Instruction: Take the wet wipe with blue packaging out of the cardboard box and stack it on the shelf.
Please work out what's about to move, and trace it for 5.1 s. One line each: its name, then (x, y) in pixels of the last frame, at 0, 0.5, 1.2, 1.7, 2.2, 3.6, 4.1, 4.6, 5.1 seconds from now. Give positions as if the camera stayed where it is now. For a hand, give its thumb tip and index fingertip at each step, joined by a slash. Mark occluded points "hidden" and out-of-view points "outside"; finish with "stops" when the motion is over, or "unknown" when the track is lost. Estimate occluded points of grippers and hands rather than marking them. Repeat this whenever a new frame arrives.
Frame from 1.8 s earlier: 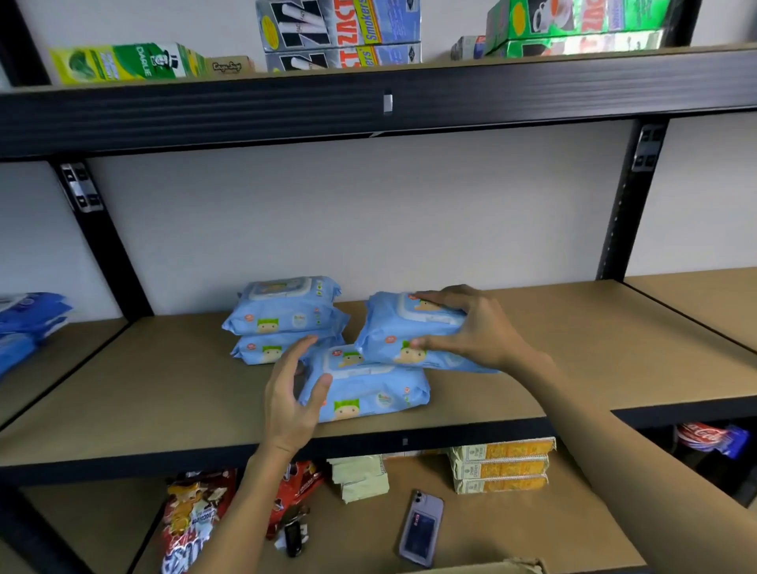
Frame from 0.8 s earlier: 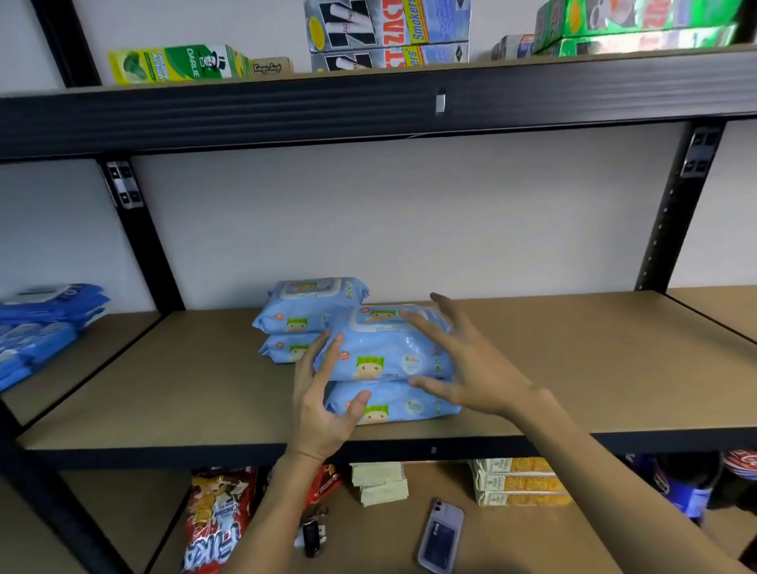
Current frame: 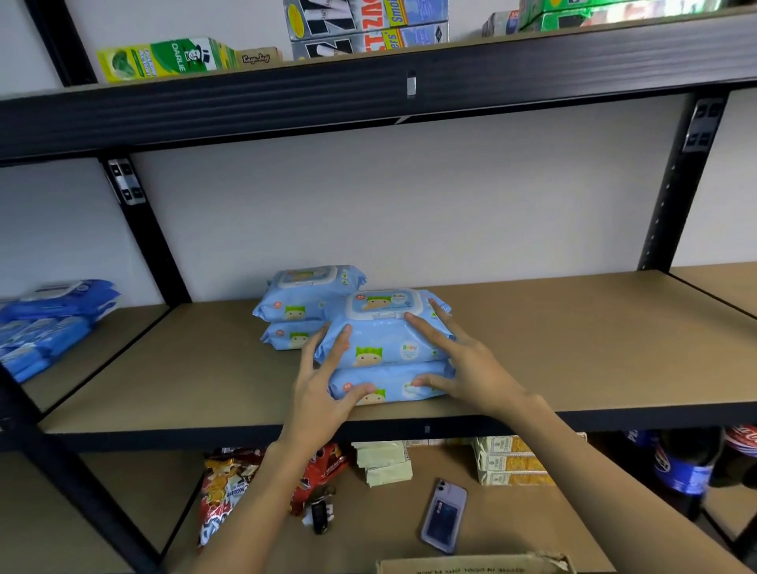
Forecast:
blue wet wipe pack: (384, 328) (437, 316) (432, 291) (410, 284) (405, 282) (322, 265) stops
blue wet wipe pack: (390, 382) (441, 369) (433, 338) (410, 325) (403, 324) (324, 298) stops
blue wet wipe pack: (307, 292) (307, 292) (307, 292) (307, 292) (308, 290) (250, 271) stops
blue wet wipe pack: (292, 334) (292, 334) (292, 334) (292, 334) (317, 329) (260, 304) (257, 303) stops
left hand: (372, 384)/(349, 328) (412, 374)/(403, 316) (400, 341)/(393, 295) (380, 328)/(370, 286) (331, 337)/(315, 289) (267, 307)/(250, 270) (281, 304)/(246, 267) (276, 305)/(244, 268) (275, 307)/(249, 267)
right hand: (415, 379)/(410, 315) (465, 368)/(467, 304) (452, 336)/(456, 280) (428, 324)/(427, 269) (421, 331)/(425, 274) (339, 300)/(336, 256) (349, 302)/(340, 262) (342, 301)/(338, 259) (328, 294)/(324, 262)

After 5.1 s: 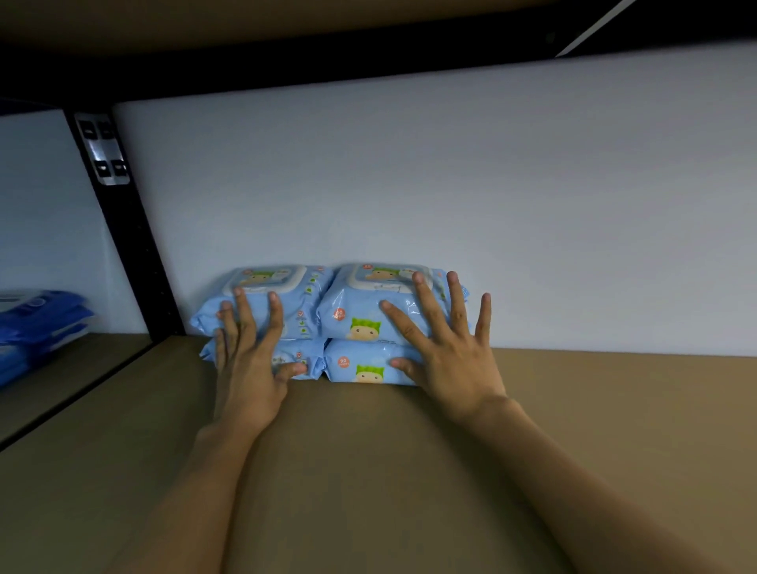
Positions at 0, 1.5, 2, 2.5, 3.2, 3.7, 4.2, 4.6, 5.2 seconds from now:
left hand: (301, 362)/(268, 295) (299, 363)/(272, 295) (286, 368)/(270, 294) (288, 391)/(276, 321) (366, 494)/(356, 403) unknown
right hand: (394, 354)/(394, 297) (362, 362)/(343, 309) (383, 360)/(365, 314) (379, 382)/(365, 329) (513, 488)/(508, 372) outside unknown

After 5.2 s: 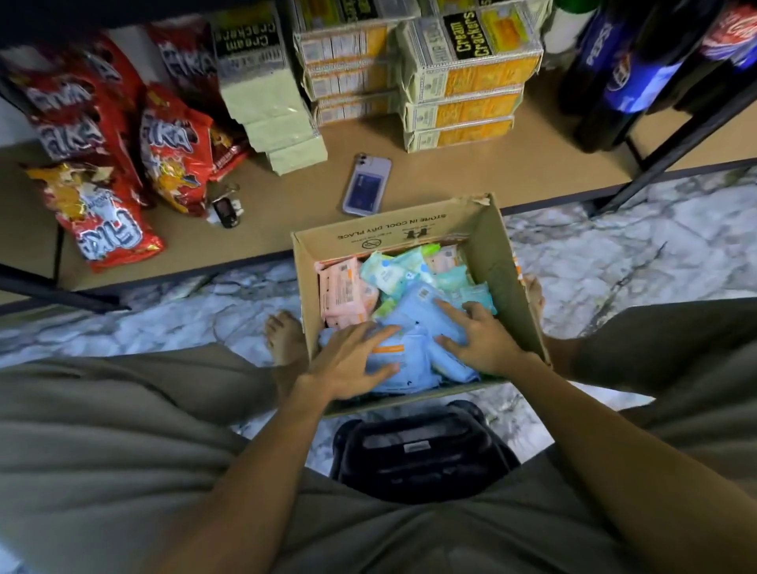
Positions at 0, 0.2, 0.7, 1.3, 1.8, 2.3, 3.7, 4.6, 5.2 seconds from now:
blue wet wipe pack: (384, 361) (384, 359) (384, 361) (384, 332) (382, 334) (381, 326) hidden outside outside
blue wet wipe pack: (434, 328) (436, 328) (441, 329) (453, 317) (450, 319) (462, 310) hidden outside outside
left hand: (399, 361)/(398, 322) (398, 369)/(399, 324) (398, 362)/(398, 320) (403, 342)/(389, 300) (399, 344)/(393, 294) (401, 325)/(385, 273) unknown
right hand: (435, 338)/(436, 297) (436, 338)/(437, 297) (433, 341)/(438, 290) (439, 332)/(446, 277) (438, 328)/(447, 276) (451, 308)/(461, 256) unknown

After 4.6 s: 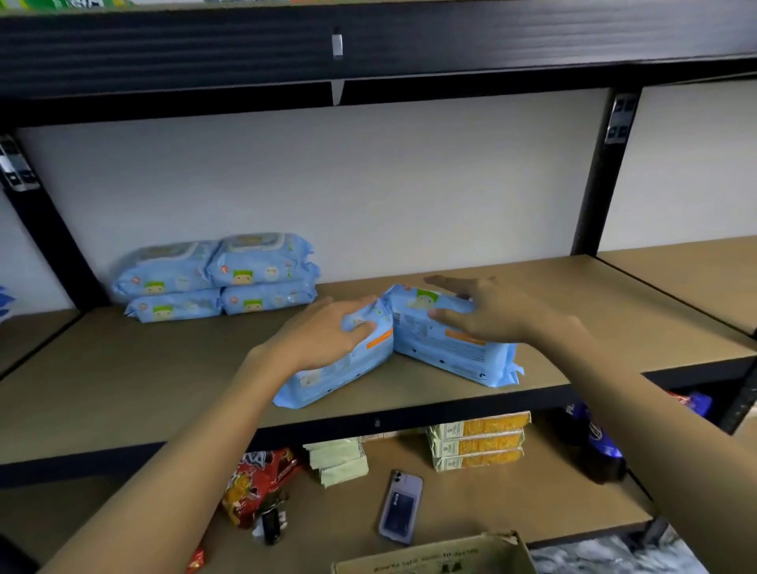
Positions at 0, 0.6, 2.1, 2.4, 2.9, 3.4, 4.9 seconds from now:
blue wet wipe pack: (337, 353) (332, 378) (322, 366) (320, 369) (319, 367) (319, 369) (324, 363)
blue wet wipe pack: (451, 335) (441, 350) (441, 353) (443, 354) (444, 354) (441, 354) (443, 346)
left hand: (374, 321)/(376, 292) (376, 371)/(365, 323) (351, 395)/(344, 322) (351, 398)/(344, 328) (371, 395)/(359, 326) (331, 406)/(327, 323) (321, 397)/(306, 331)
right hand: (432, 308)/(427, 271) (421, 345)/(420, 308) (413, 381)/(411, 310) (417, 386)/(413, 314) (404, 387)/(399, 319) (445, 394)/(432, 314) (440, 363)/(438, 314)

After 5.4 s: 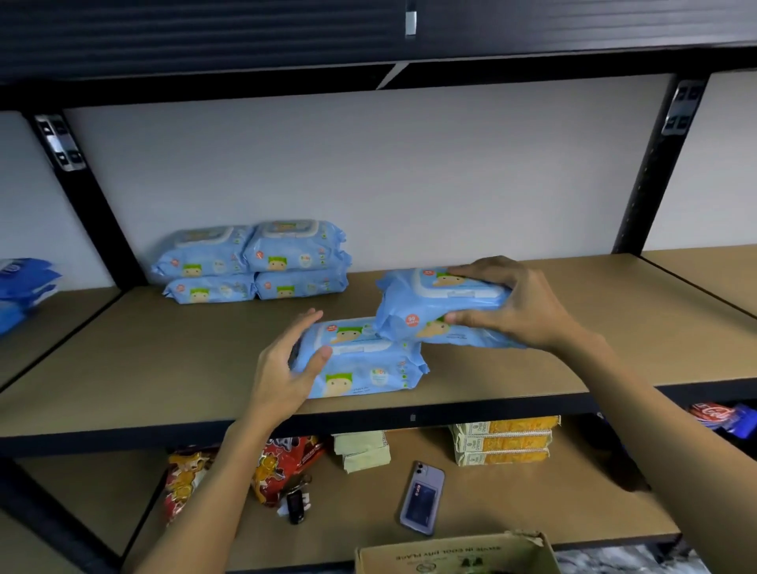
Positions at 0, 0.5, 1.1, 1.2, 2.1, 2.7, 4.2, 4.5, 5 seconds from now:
blue wet wipe pack: (360, 359) (357, 371) (355, 372) (362, 371) (318, 354) (248, 323) (244, 320) stops
blue wet wipe pack: (447, 308) (343, 315) (349, 314) (355, 315) (310, 302) (236, 281) (232, 277) stops
left hand: (334, 343)/(323, 311) (291, 335)/(275, 302) (333, 353)/(299, 298) (346, 360)/(318, 296) (298, 352)/(284, 297) (227, 321)/(211, 273) (231, 322)/(211, 273) (225, 333)/(210, 280) (249, 338)/(246, 315)
right hand: (450, 320)/(448, 275) (343, 326)/(345, 277) (381, 369)/(372, 286) (388, 377)/(378, 296) (343, 359)/(332, 292) (265, 323)/(252, 272) (265, 315)/(250, 274) (272, 319)/(255, 284) (314, 337)/(313, 296)

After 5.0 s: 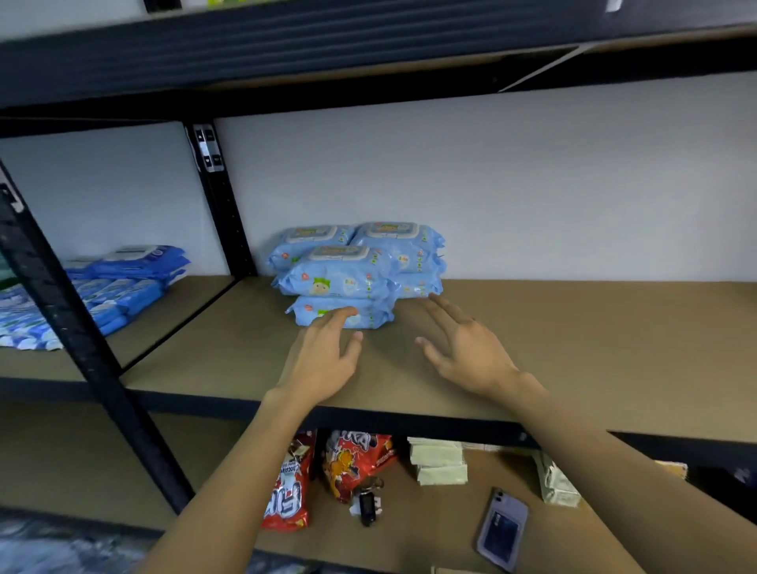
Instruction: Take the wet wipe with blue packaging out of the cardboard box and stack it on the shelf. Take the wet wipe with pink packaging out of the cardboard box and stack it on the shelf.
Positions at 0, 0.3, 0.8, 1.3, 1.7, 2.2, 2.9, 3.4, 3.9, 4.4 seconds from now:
left hand: (358, 331)/(355, 308) (406, 369)/(405, 340) (520, 529)/(510, 477) outside outside outside outside outside outside outside
right hand: (419, 337)/(420, 296) (468, 376)/(469, 332) (581, 527)/(582, 465) outside outside outside outside outside outside outside

